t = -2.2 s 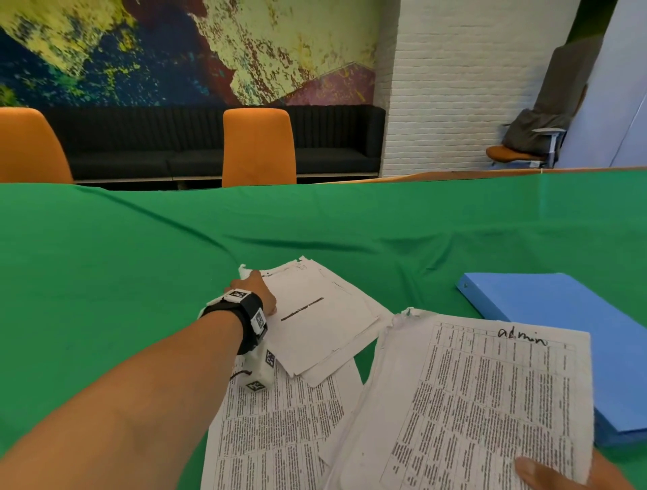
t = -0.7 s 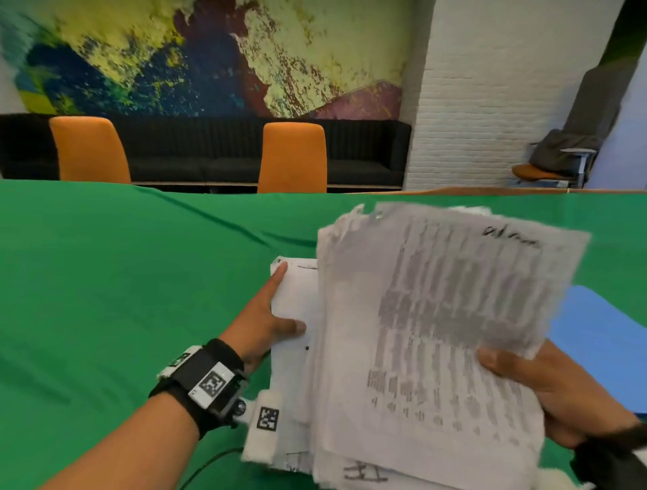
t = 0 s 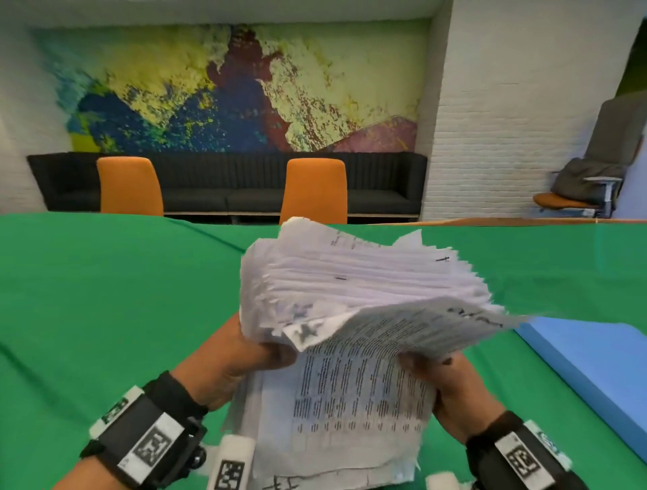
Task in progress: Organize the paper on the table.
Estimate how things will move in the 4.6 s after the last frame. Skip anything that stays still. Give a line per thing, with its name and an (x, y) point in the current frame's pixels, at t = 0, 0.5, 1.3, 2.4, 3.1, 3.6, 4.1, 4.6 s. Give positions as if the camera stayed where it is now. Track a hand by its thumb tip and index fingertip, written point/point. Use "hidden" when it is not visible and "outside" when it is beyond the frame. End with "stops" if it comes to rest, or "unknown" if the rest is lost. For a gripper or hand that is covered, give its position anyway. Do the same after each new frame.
thick paper stack marked "admin": (349, 349) (325, 360) (334, 370) (316, 356) (316, 362) (320, 360) (312, 332) (326, 362)
left hand: (294, 366)/(305, 311) (280, 344)/(259, 318) (289, 363)/(243, 304) (270, 344)/(195, 271) (269, 299)/(256, 271) (275, 300)/(272, 261) (271, 300)/(241, 236) (278, 351)/(254, 302)
right hand: (388, 369)/(390, 335) (354, 377)/(360, 351) (367, 395)/(379, 356) (358, 352)/(390, 293) (358, 306)/(360, 263) (368, 316)/(356, 254) (359, 285)/(328, 241) (370, 365)/(365, 339)

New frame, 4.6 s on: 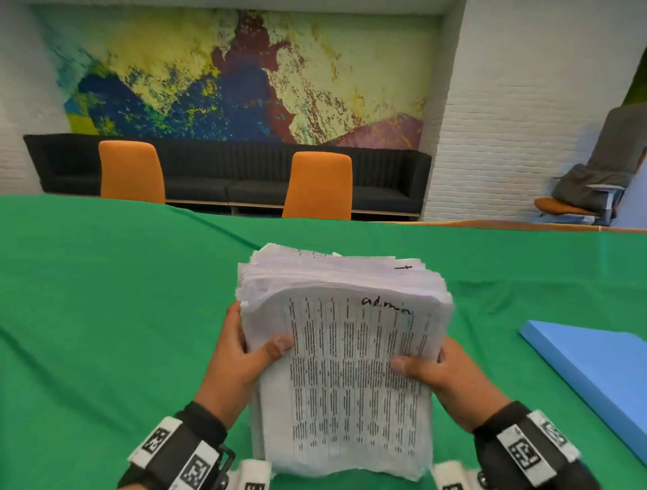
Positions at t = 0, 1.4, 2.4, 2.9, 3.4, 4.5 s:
thick paper stack marked "admin": (344, 364) (344, 362) (348, 370) (337, 355) (338, 356) (330, 363)
left hand: (298, 352)/(269, 299) (304, 383)/(284, 344) (287, 375)/(271, 301) (294, 369)/(270, 330) (292, 388)/(279, 354) (288, 295)/(284, 256)
right hand: (389, 368)/(381, 341) (378, 388)/(376, 371) (385, 400)/(384, 380) (367, 389)/(369, 365) (364, 404)/(366, 384) (370, 394)/(363, 380)

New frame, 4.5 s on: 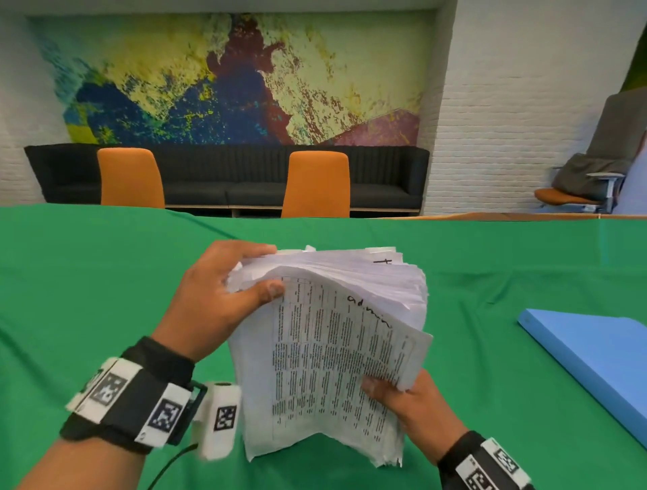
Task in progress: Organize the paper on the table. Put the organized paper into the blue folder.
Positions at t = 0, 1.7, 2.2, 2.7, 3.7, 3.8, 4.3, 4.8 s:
thick paper stack marked "admin": (326, 354) hidden (181, 415) (181, 415) (181, 415) (181, 415) (180, 409) (184, 404)
blue folder: (596, 357) (596, 357) hidden hidden (368, 387) stops

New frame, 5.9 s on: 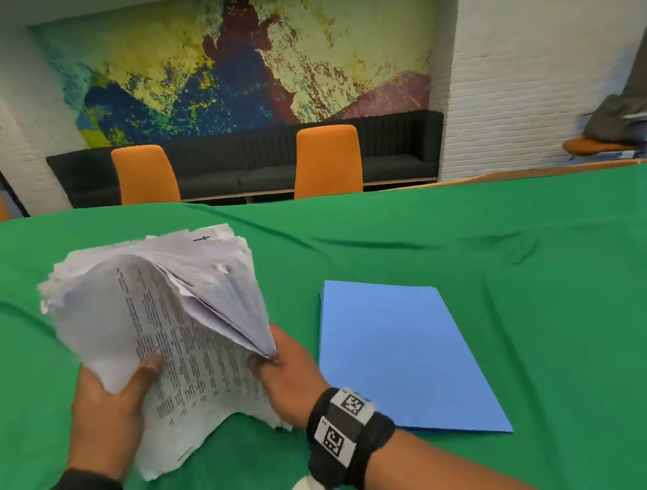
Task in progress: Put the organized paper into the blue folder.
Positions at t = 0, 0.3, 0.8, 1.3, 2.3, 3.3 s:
thick paper stack marked "admin": (172, 338) (325, 305) (478, 348) (505, 354) (407, 350) (411, 379)
blue folder: (399, 352) (399, 352) (399, 352) (399, 352) (330, 317) (390, 310)
left hand: (158, 352)/(126, 333) (279, 323)/(260, 301) (421, 336)/(411, 312) (404, 409)/(399, 353) (299, 373)/(318, 342) (356, 390)/(377, 341)
right hand: (250, 354)/(239, 335) (386, 305)/(375, 271) (530, 358)/(515, 343) (566, 371)/(554, 352) (450, 345)/(440, 333) (428, 345)/(430, 333)

